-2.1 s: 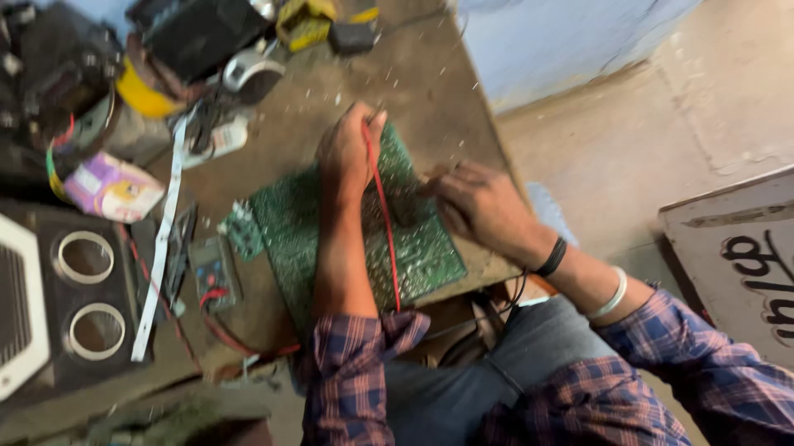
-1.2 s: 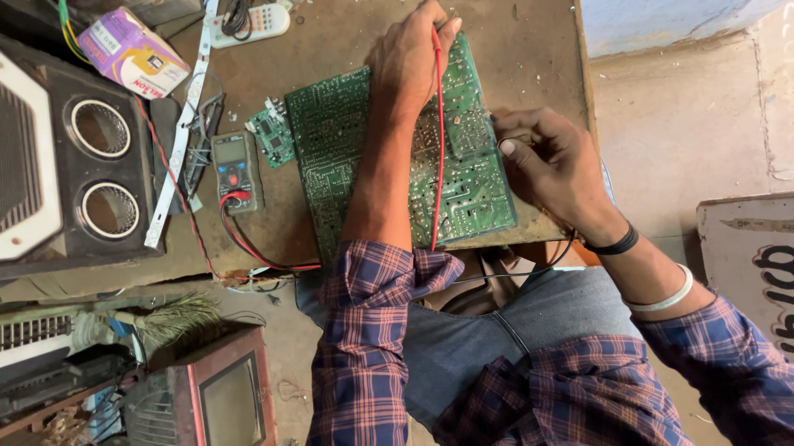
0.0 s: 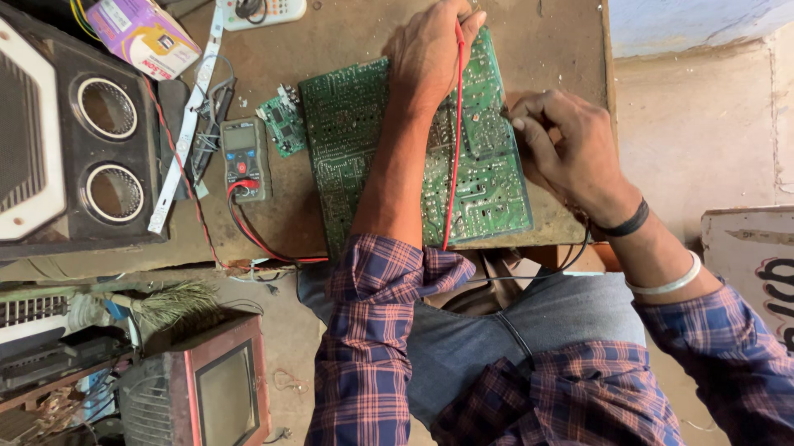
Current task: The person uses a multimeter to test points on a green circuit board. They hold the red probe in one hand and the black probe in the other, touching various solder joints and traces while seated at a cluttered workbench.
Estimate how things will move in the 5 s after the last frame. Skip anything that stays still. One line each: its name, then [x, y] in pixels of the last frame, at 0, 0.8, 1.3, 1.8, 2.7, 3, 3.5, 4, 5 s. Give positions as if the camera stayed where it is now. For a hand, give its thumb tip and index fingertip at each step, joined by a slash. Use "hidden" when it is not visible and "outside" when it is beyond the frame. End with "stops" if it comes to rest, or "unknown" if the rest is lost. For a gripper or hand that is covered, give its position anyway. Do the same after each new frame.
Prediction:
small metal scraper blade: [506, 115] [492, 56] [484, 22] [495, 40] [517, 153] [519, 185] [531, 221] [517, 167] [518, 161]
left hand: [486, 14]/[464, 30] [485, 11]/[463, 18] [479, 8]/[458, 15] [485, 3]/[462, 9] [482, 21]/[463, 33] [476, 16]/[457, 27] [477, 28]/[456, 38] [476, 18]/[455, 33] [476, 20]/[455, 33]
right hand: [517, 118]/[524, 113] [511, 53]/[518, 52] [490, 26]/[490, 24] [503, 44]/[502, 37] [526, 160]/[525, 150] [539, 196]/[534, 187] [548, 229]/[543, 220] [531, 175]/[530, 173] [543, 176]/[536, 162]

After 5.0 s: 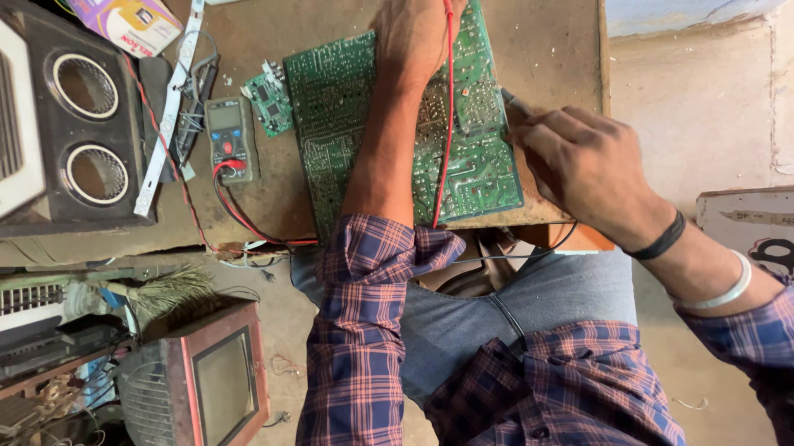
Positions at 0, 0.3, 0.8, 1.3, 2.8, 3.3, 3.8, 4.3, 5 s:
small metal scraper blade: [507, 136] [497, 104] [509, 151] [568, 136] [495, 114] [495, 121] stops
right hand: [533, 150]/[525, 137] [513, 115]/[513, 105] [533, 169]/[518, 148] [575, 130]/[564, 129] [510, 119]/[513, 113] [513, 127]/[508, 122] [516, 131]/[510, 123] [517, 136]/[510, 127] [511, 134]/[504, 129]

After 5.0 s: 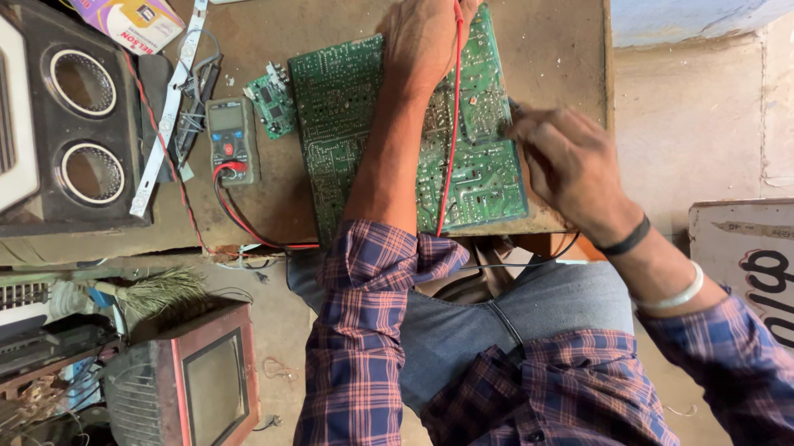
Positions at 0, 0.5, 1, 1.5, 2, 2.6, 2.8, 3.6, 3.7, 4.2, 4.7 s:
small metal scraper blade: [506, 129] [516, 145] [514, 134] [515, 126] [552, 122] [508, 107] [506, 111] stops
right hand: [520, 138]/[514, 133] [533, 152]/[528, 144] [534, 145]/[532, 137] [536, 137]/[533, 130] [537, 124]/[540, 117] [521, 118]/[523, 111] [522, 119]/[523, 115] [528, 119]/[521, 116] stops

